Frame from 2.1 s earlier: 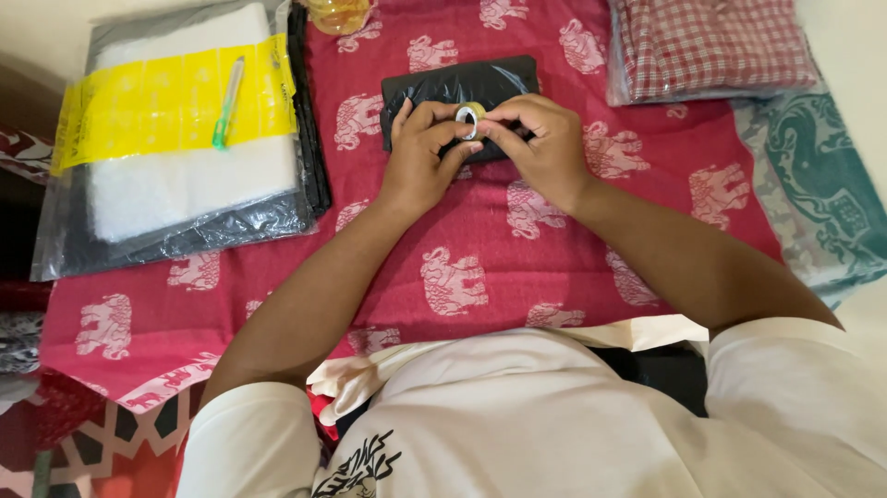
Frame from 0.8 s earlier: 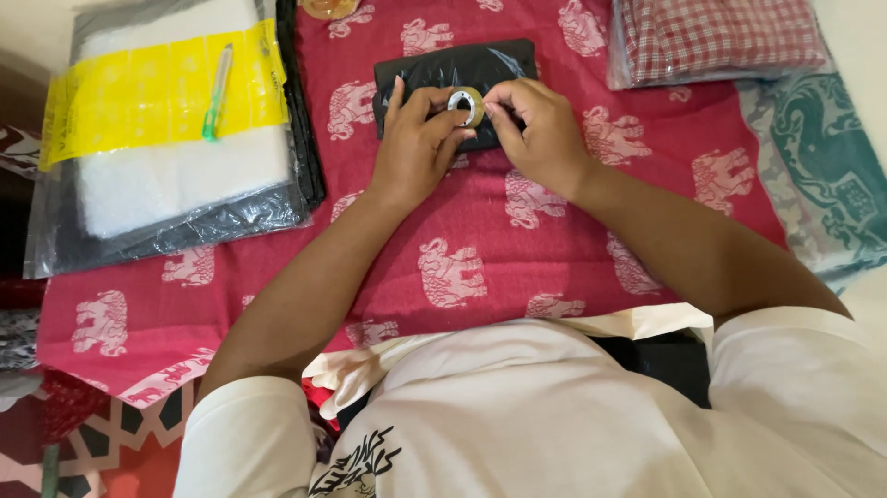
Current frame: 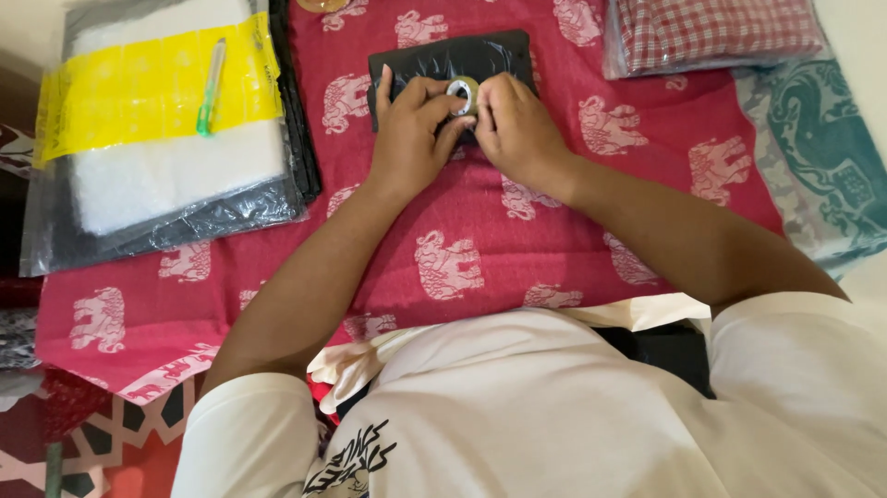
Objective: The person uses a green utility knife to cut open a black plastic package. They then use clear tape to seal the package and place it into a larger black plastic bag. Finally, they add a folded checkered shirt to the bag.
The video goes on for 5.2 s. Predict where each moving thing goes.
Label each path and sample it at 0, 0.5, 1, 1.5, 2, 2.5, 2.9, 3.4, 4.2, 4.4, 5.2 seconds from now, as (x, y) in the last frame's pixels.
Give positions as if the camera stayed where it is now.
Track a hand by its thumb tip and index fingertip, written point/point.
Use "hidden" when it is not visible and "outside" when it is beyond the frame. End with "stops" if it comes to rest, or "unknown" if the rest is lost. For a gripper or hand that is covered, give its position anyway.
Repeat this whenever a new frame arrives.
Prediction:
right hand: (487, 108)/(485, 108) (474, 102)/(469, 86) (472, 103)/(470, 98) (472, 105)/(468, 98) (471, 105)/(468, 98) (472, 104)/(467, 88) (472, 104)/(468, 89) (479, 100)/(477, 96) (490, 98)/(491, 99) (492, 98)/(492, 99) (484, 115)/(485, 73)

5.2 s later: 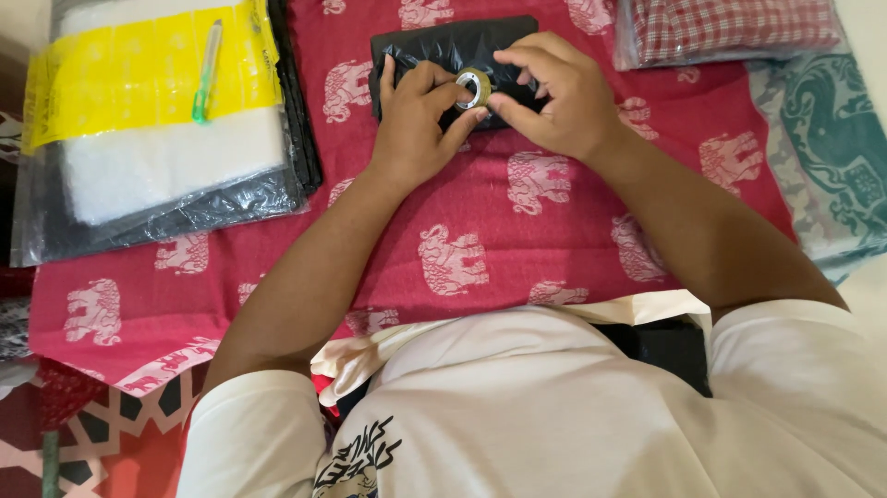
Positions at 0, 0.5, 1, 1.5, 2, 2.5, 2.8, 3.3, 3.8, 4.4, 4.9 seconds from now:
small roll of clear tape: (473, 87) (472, 91) (474, 90) (464, 102) (454, 97) (455, 120) (455, 139) (454, 145) (452, 146) (448, 161) hidden
left hand: (482, 111)/(471, 99) (482, 118)/(473, 99) (487, 113)/(475, 110) (473, 120)/(460, 122) (472, 103)/(449, 117) (485, 124)/(470, 110) (486, 142)/(487, 99) (484, 147)/(490, 106) (484, 147)/(490, 108) (483, 169)/(492, 111) (494, 136)/(489, 102)
right hand: (494, 102)/(497, 57) (493, 86)/(492, 78) (498, 81)/(500, 80) (510, 72)/(513, 78) (508, 79)/(513, 84) (513, 75)/(518, 80) (501, 80)/(502, 81) (491, 86)/(494, 85) (489, 86)/(490, 86) (496, 102)/(509, 1) (261, 83)/(244, 62)

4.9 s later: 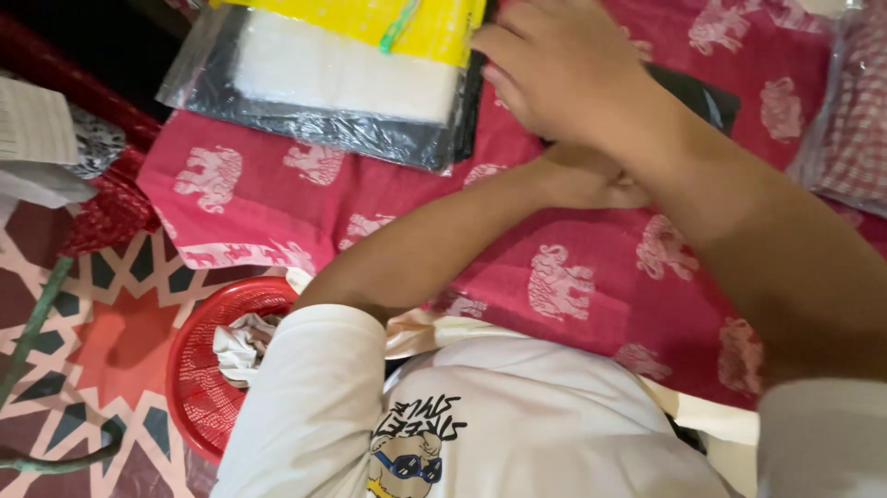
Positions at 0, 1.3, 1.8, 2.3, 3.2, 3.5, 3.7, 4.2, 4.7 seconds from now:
green utility knife: (402, 22) (759, 131) (663, 172) (662, 174) (666, 173) (667, 173) (670, 173) (677, 175) (684, 178)
left hand: (646, 196)/(651, 164) (628, 167)/(647, 99) (628, 166)/(644, 103) (632, 171)/(651, 109) stops
right hand: (491, 70)/(485, 47) (775, 156)/(776, 150) (679, 186)/(678, 165) (672, 188)/(670, 166) stops

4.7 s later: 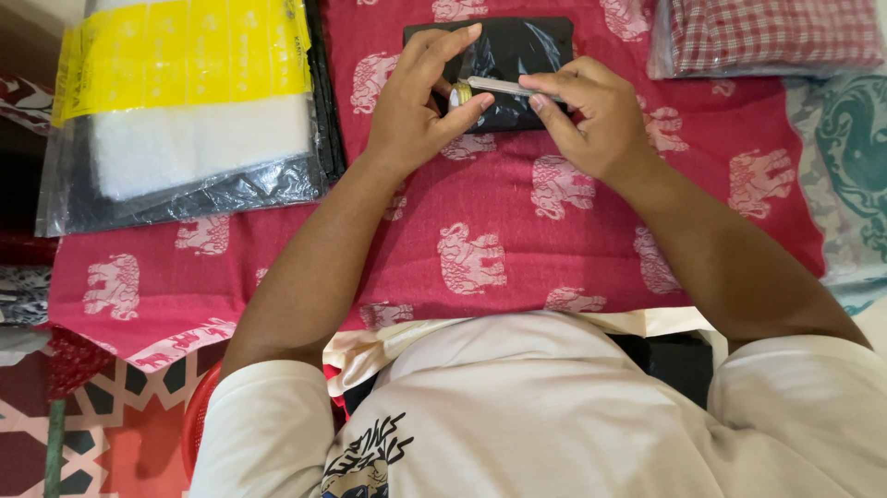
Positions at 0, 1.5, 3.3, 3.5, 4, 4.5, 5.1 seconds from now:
small roll of clear tape: (460, 94) (461, 95) hidden (248, 93) stops
green utility knife: (514, 89) (516, 86) (339, 69) stops
left hand: (490, 96)/(476, 30) (490, 95)/(475, 29) (215, 32)/(218, 47) (273, 29)/(274, 38) (394, 61)/outside (419, 71)/(452, 7) (475, 123)/(476, 110)
right hand: (533, 97)/(523, 77) (538, 95)/(528, 74) (317, 32)/(316, 43) outside (442, 12)/(429, 14) (485, 57)/(490, 23) (517, 129)/(518, 95)

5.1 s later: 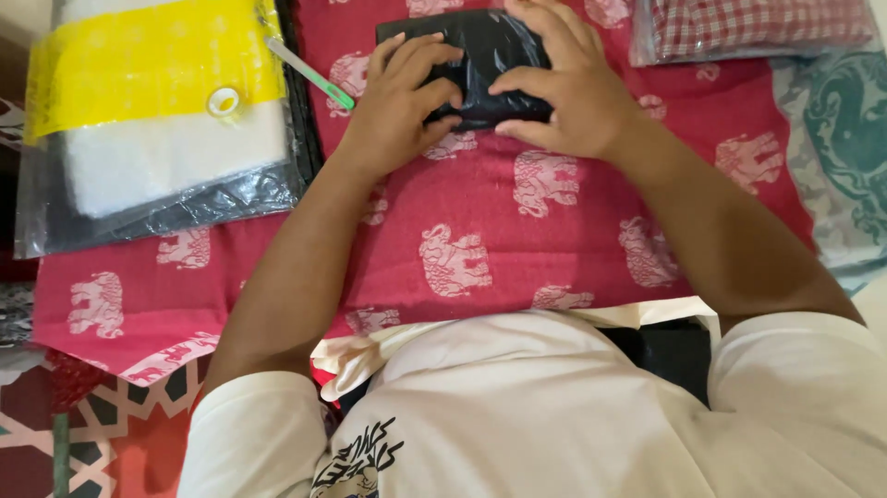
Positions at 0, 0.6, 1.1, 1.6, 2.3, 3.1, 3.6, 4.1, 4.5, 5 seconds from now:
black plastic package: (474, 69) (473, 59) (470, 45) (463, 43) (473, 44) (462, 46) (462, 47) (467, 45) (470, 41) (479, 50)
left hand: (455, 116)/(454, 103) (468, 96)/(458, 108) (474, 85)/(474, 91) (450, 68)/(456, 73) (465, 84)/(447, 68) (463, 79)/(463, 84) (466, 81)/(473, 80) (468, 80)/(480, 67) (475, 84)/(480, 66) (472, 76)/(473, 66)
right hand: (498, 121)/(497, 86) (498, 92)/(511, 42) (500, 85)/(516, 16) (491, 83)/(497, 44) (500, 64)/(509, 37) (493, 76)/(520, 73) (492, 82)/(520, 78) (490, 86)/(516, 84) (490, 92)/(512, 90) (489, 87)/(516, 95)

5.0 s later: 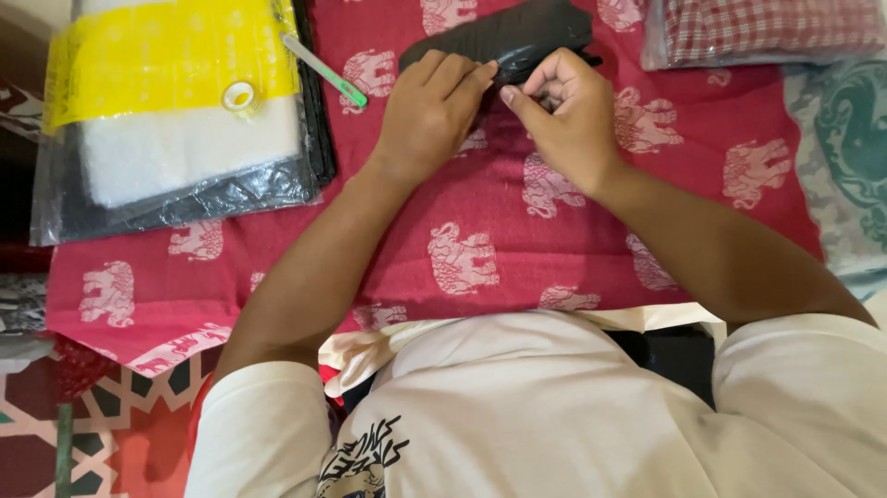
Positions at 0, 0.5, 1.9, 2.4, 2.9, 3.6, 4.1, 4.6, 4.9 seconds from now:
black plastic package: (499, 50) (520, 63) (491, 102) (494, 101) (498, 98) (507, 105) (500, 99) (516, 115) (526, 112)
left hand: (488, 77)/(491, 67) (485, 88)/(495, 70) (489, 96)/(482, 49) (478, 76)/(480, 50) (479, 75)/(482, 51) (498, 108)/(516, 94) outside outside/(509, 485) outside/(472, 449)
right hand: (504, 88)/(531, 97) (500, 92)/(552, 100) (492, 167)/(494, 49) (489, 151)/(490, 55) (489, 148)/(490, 58) (498, 154)/(494, 62) (498, 161)/(505, 55) (534, 91)/(577, 85) (546, 100)/(595, 78)

